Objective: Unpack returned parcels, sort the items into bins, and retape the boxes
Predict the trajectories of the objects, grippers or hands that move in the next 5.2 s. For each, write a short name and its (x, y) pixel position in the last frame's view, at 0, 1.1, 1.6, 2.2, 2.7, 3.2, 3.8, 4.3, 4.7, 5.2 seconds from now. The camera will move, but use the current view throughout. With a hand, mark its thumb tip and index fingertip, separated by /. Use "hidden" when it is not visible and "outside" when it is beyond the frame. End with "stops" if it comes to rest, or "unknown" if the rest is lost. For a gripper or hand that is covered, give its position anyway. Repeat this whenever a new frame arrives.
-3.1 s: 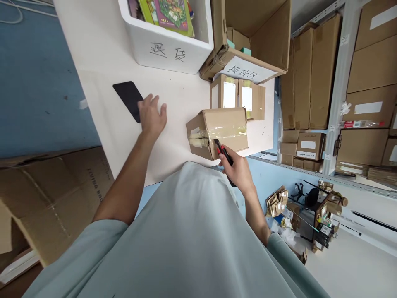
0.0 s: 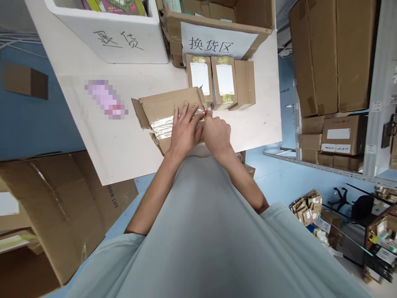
taped brown cardboard box: (172, 118) (179, 121) (181, 122) (181, 120) (155, 126) (168, 134) (172, 134) (166, 135) (165, 136) (168, 137)
red and black utility knife: (207, 114) (215, 124) (223, 133) (229, 134) (218, 132) (213, 133) (218, 133) (179, 143) (168, 138) (159, 139)
left hand: (208, 124)/(208, 113) (209, 124)/(209, 119) (208, 127)/(208, 119) (176, 132)/(151, 111) (128, 144)/(113, 130) (140, 147)/(137, 139) (154, 138)/(151, 136) (152, 134)/(154, 137) (150, 136)/(155, 136) (152, 137)/(156, 133)
right hand: (205, 121)/(205, 116) (217, 130)/(216, 128) (220, 128)/(215, 130) (228, 137)/(227, 134) (216, 136)/(215, 134) (211, 131)/(208, 133) (215, 137)/(215, 131) (177, 145)/(177, 139) (168, 140)/(171, 136) (165, 138)/(165, 136)

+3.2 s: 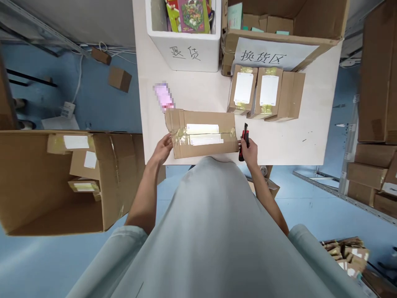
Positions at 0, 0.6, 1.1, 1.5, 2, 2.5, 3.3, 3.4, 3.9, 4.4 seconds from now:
taped brown cardboard box: (203, 134) (211, 135) (207, 135) (207, 135) (209, 136) (211, 137) (214, 136) (214, 136) (220, 136) (216, 137)
red and black utility knife: (244, 141) (249, 142) (211, 144) (202, 137) (196, 137) (240, 140) (253, 139) (252, 140) (247, 147) (266, 143)
left hand: (179, 140)/(178, 133) (191, 135)/(189, 133) (191, 132)/(191, 134) (189, 133)/(192, 133) (190, 134)/(193, 131) (188, 133)/(191, 132) (192, 131)/(189, 133) (193, 130)/(190, 133) (209, 129)/(201, 117) (239, 142)/(245, 127)
right hand: (242, 138)/(239, 140) (246, 145)/(246, 139) (209, 146)/(210, 140) (202, 140)/(205, 136) (201, 138)/(201, 135) (243, 142)/(242, 142) (260, 140)/(253, 139) (257, 140)/(252, 139) (247, 146)/(240, 143) (265, 144)/(261, 138)

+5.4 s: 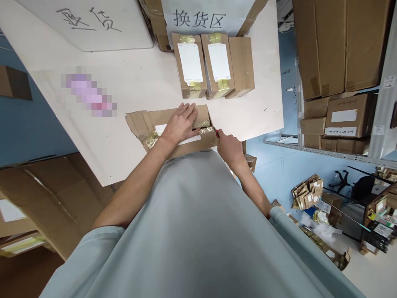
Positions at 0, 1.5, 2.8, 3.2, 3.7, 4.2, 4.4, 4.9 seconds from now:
taped brown cardboard box: (176, 131) (181, 136) (182, 132) (180, 139) (178, 139) (176, 145) (176, 145) (171, 143)
red and black utility knife: (218, 133) (223, 129) (212, 114) (217, 127) stops
left hand: (200, 129)/(202, 112) (215, 142)/(208, 138) (216, 141)/(216, 142) (195, 146)/(196, 135) (168, 152)/(164, 143) (165, 157)/(161, 157) (159, 157)/(158, 161) (148, 157)/(154, 153)
right hand: (218, 138)/(218, 132) (221, 132)/(218, 128) (206, 109)/(206, 116) (214, 130)/(212, 122) (199, 136)/(193, 123) (188, 137)/(179, 124) (191, 127)/(180, 121) (185, 125)/(178, 119)

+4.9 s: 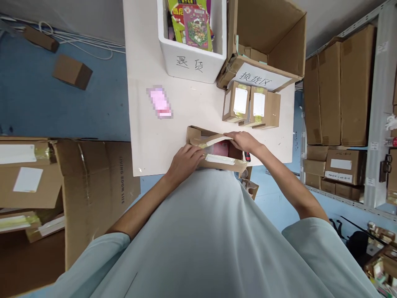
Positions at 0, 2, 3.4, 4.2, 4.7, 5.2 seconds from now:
taped brown cardboard box: (217, 151) (217, 145) (214, 138) stops
red and white book: (220, 149) (220, 149) (220, 149) (220, 149) (222, 141) (226, 141)
white translucent wrapping sleeve: hidden (218, 140) (218, 140) (209, 135) (208, 135) (216, 137)
left hand: (203, 156)/(206, 155) (193, 164)/(186, 148) (192, 147)/(189, 138) (213, 135)/(211, 137) (213, 138)/(215, 136) (215, 136)/(214, 138)
right hand: (231, 140)/(224, 134) (243, 149)/(243, 137) (240, 143)/(241, 131) stops

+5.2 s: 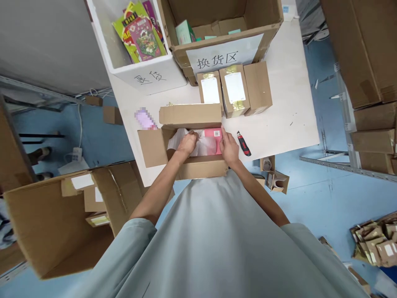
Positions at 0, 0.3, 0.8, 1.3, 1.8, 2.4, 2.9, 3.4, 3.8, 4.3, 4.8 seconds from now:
taped brown cardboard box: (192, 142) (192, 142) (185, 151) stops
red and white book: (208, 142) (205, 142) (198, 148) (195, 143) (209, 144) (198, 154) (180, 150) (157, 144) (149, 142) (183, 128) (223, 124)
white translucent wrapping sleeve: (189, 142) (187, 144) (177, 149) (178, 141) (189, 132) (203, 149) (187, 155) stops
left hand: (197, 139)/(200, 140) (194, 145)/(197, 145) (185, 160)/(188, 163) (186, 144)/(188, 144) (181, 137)/(180, 123) (177, 143)/(185, 139) (153, 157)/(164, 133) (116, 152)/(141, 137) (93, 140)/(132, 129) (168, 146)/(173, 131) (226, 138)/(215, 128)
right hand: (223, 140)/(221, 125) (224, 140)/(221, 126) (214, 137)/(211, 131) (204, 137)/(204, 140) (227, 140)/(226, 141) (211, 144)/(219, 142) (193, 128)/(211, 121) (184, 149)/(192, 124) (190, 150)/(190, 140) (213, 131)/(211, 123) (218, 139)/(222, 119)

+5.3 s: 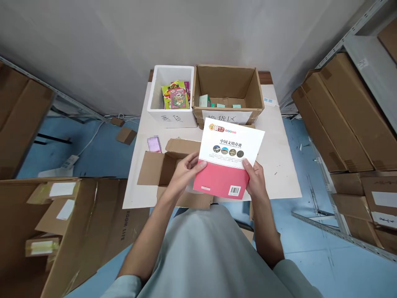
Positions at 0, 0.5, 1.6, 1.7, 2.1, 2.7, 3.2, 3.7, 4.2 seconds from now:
red and white book: (228, 159) (205, 154) (156, 150) (154, 148) (156, 158) (173, 158) (175, 159) (183, 152) (171, 159)
left hand: (209, 162)/(207, 152) (183, 159)/(190, 158) (123, 156)/(135, 152) (125, 157)/(136, 142) (123, 155)/(138, 149) (118, 140)/(153, 158) (163, 162)/(165, 148) (178, 167)/(178, 152) (151, 170)/(153, 159)
right hand: (242, 158)/(234, 156) (220, 152)/(218, 149) (175, 159)/(188, 156) (175, 159)/(186, 158) (174, 161)/(187, 156) (195, 159)/(197, 163) (186, 173)/(193, 167) (176, 183)/(184, 162) (184, 170)/(184, 164)

